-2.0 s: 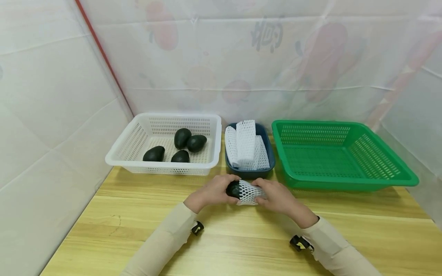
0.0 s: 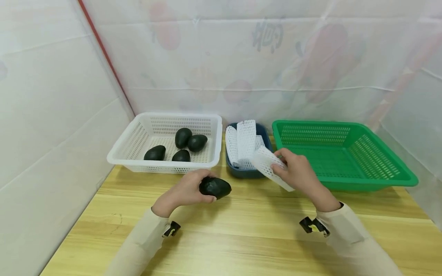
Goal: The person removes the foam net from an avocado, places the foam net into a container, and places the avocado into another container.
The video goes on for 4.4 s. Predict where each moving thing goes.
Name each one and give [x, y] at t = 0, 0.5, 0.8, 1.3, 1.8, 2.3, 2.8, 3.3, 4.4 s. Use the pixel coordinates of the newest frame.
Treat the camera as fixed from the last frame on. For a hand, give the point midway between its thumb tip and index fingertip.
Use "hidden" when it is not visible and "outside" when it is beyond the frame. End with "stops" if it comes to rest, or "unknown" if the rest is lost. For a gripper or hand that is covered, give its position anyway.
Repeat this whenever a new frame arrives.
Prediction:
dark green avocado: [215, 188] [207, 188] [202, 188] [194, 187] [192, 186] [191, 183] [191, 175] [189, 161] [200, 152]
white foam net sleeve: [271, 167] [276, 150] [273, 144] [271, 139] [269, 144] stops
left hand: [218, 191] [209, 192] [204, 192] [196, 191] [194, 189] [192, 185] [191, 176] [190, 163] [188, 147]
right hand: [277, 163] [282, 141] [280, 134] [279, 130] [277, 129] [277, 135] [269, 144] [258, 151] [232, 161]

